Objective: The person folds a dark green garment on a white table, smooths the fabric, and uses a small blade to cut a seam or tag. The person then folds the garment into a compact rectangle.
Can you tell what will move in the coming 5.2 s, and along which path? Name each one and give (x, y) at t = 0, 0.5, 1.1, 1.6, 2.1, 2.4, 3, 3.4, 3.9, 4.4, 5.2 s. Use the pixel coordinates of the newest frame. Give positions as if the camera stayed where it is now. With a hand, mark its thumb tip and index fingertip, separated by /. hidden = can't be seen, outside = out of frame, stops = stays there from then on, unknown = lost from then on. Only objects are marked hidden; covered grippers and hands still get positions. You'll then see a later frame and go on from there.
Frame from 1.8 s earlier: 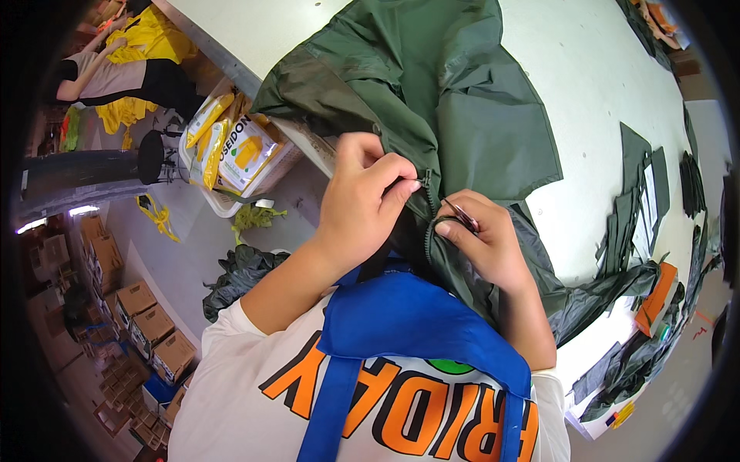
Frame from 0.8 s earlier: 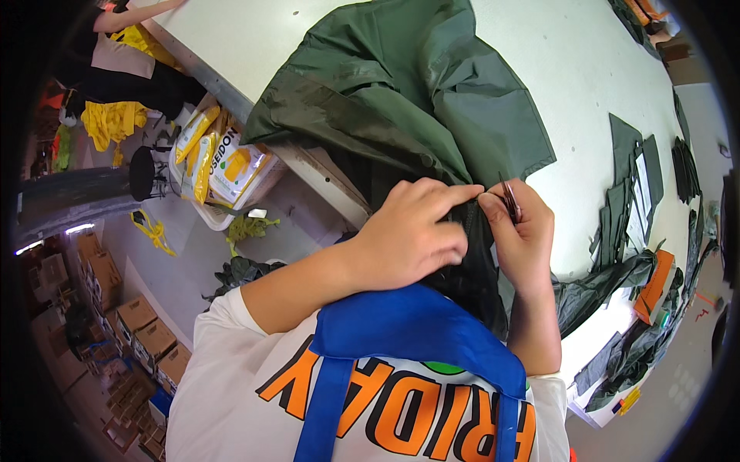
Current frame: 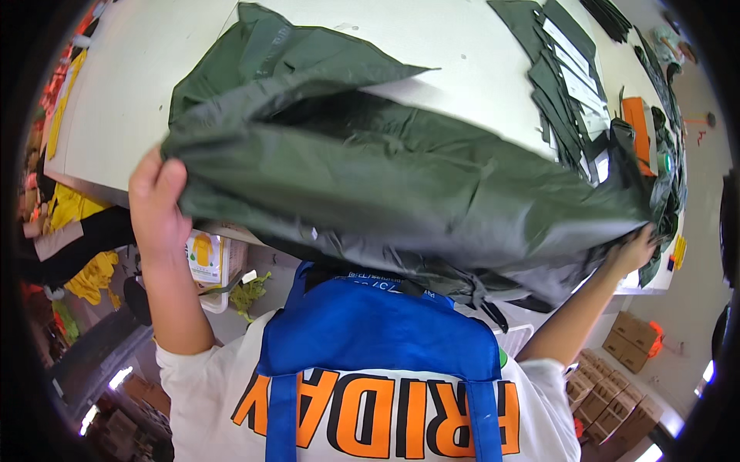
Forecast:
dark green raincoat: (393, 185) (397, 144) (404, 141) (357, 145) (376, 113) (375, 130) (393, 169) (398, 168) (424, 169) (464, 168) (466, 173)
small metal thread snips: hidden hidden hidden hidden (343, 140) (423, 176) (523, 231) (531, 218) (551, 245) (572, 251) (581, 234)
left hand: (181, 159)/(196, 132) (240, 76)/(248, 60) (236, 82)/(245, 66) (249, 142)/(261, 82) (270, 109)/(261, 79) (182, 68)/(183, 44) (293, 124)/(295, 100) (434, 198)/(436, 190) (527, 215)/(539, 198) (540, 222)/(554, 199) (545, 215)/(551, 208)
right hand: (646, 218)/(640, 221) (506, 199)/(519, 184) (553, 268)/(555, 260) (362, 148)/(361, 143) (338, 145)/(351, 144) (530, 202)/(532, 202) (520, 232)/(526, 225) (526, 221)/(529, 219) (536, 245)/(543, 238) (555, 259)/(556, 242) (565, 232)/(575, 219)

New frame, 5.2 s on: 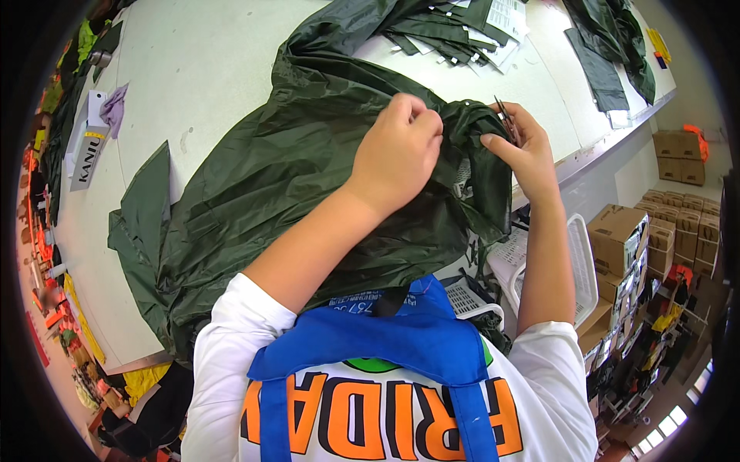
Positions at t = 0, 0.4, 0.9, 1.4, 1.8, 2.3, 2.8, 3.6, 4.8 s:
dark green raincoat: (312, 185) (305, 175) (313, 184) (278, 196) (276, 203) (304, 213) (301, 215) (295, 224) (219, 286)
small metal thread snips: (508, 121) (524, 130) (522, 118) (454, 153) (459, 146) (414, 162) (363, 182) (367, 180) (246, 330)
left hand: (436, 143)/(433, 132) (461, 141)/(447, 142) (382, 195)/(379, 177) (361, 200)/(358, 196) (363, 194)/(359, 193) (269, 263)/(263, 258) (278, 245)/(275, 243) (266, 263)/(257, 258) (178, 301)/(181, 296)
right hand: (483, 138)/(488, 111) (493, 143)/(497, 107) (499, 127)/(501, 114) (449, 157)/(453, 153) (454, 154)/(463, 151) (423, 141)/(423, 133) (360, 196)/(361, 187) (366, 192)/(372, 183) (250, 324)/(234, 326)

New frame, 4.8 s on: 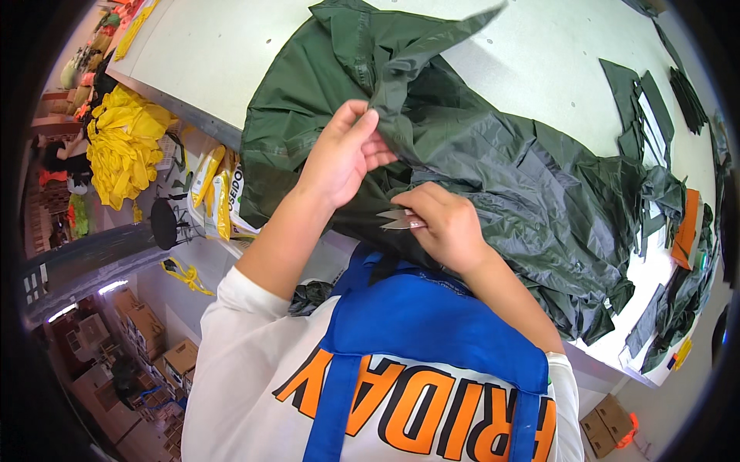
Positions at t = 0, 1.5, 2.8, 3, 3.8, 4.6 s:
dark green raincoat: (451, 167) (448, 172) (482, 164) (495, 155) (494, 178) (527, 125)
small metal thread snips: (402, 219) (440, 251) (451, 221) (470, 201) (625, 335) hidden
left hand: (378, 113)/(381, 114) (410, 195)/(417, 184) (427, 233)/(422, 212) (429, 211)/(423, 188) (327, 65)/(321, 66) (365, 150)/(349, 103)
right hand: (409, 218)/(400, 203) (442, 231)/(445, 218) (435, 223)/(440, 213) (461, 206)/(458, 188) (626, 323)/(624, 324) (583, 266)/(582, 257)

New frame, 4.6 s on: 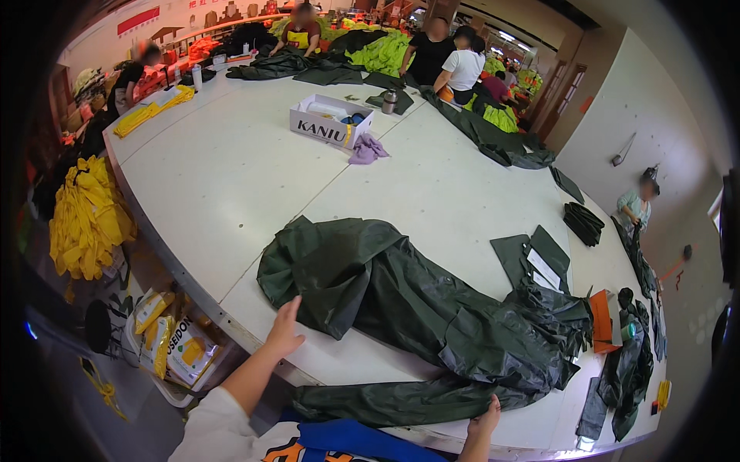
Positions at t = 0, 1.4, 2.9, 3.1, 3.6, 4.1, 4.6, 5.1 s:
dark green raincoat: (428, 312) (394, 327) (402, 272) (408, 268) (432, 255) (399, 295) (390, 289) (421, 255)
left hand: (303, 333)/(295, 296) (269, 188)/(276, 184) unknown
right hand: (494, 400)/(491, 394) (520, 418)/(520, 410) (658, 391)/(666, 388) unknown

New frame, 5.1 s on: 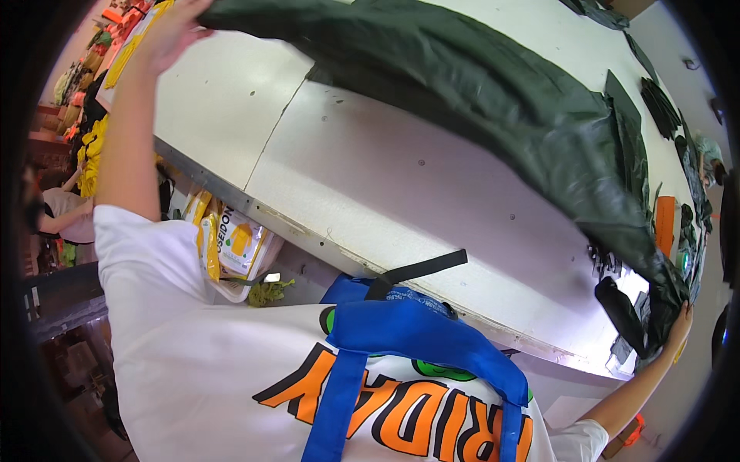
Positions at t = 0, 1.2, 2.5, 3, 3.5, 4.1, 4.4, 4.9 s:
dark green raincoat: (497, 98) (507, 186) (520, 169) (536, 205) (577, 254) (512, 201) (490, 193) (495, 199)
left hand: (220, 3)/outside (446, 252)/(463, 222) (526, 306)/(547, 303) (517, 305)/(544, 306) (506, 335)/(529, 317) (495, 341)/(495, 328) (494, 323)/(502, 314) (435, 256)/(441, 254)
right hand: (683, 310)/(684, 309) (624, 258)/(630, 255) (539, 370)/(559, 355) (523, 414)/(524, 408) (568, 352)/(582, 339) (613, 280)/(612, 279) (601, 271)/(612, 263) (504, 254)/(499, 235)

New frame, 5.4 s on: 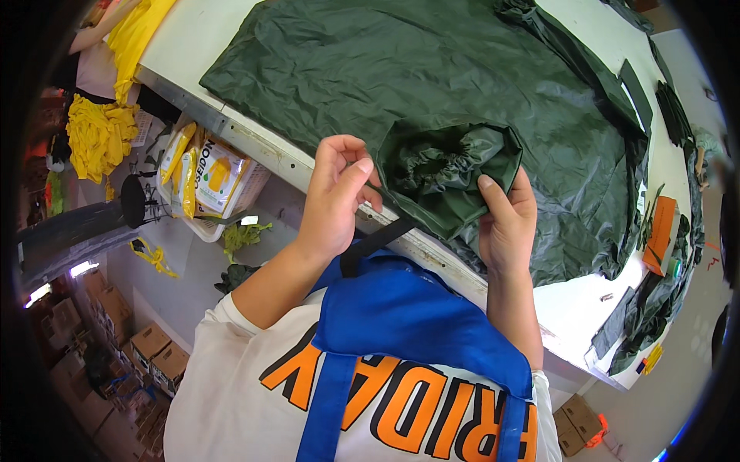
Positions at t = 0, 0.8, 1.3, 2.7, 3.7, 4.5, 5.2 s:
dark green raincoat: (445, 104) (462, 113) (488, 121) (470, 133) (463, 123) (447, 115) (446, 101)
left hand: (370, 168)/(360, 143) (483, 183)/(490, 147) (469, 160)/(495, 136) (459, 224)/(450, 223) (333, 88)/(327, 100) (259, 115)/(227, 113) (197, 56)/(192, 29)
right hand: (485, 179)/(487, 153) (496, 213)/(502, 188) (540, 205)/(555, 203) (490, 248)/(498, 238) (504, 224)/(528, 205) (530, 298)/(542, 287) (527, 304)/(526, 287)

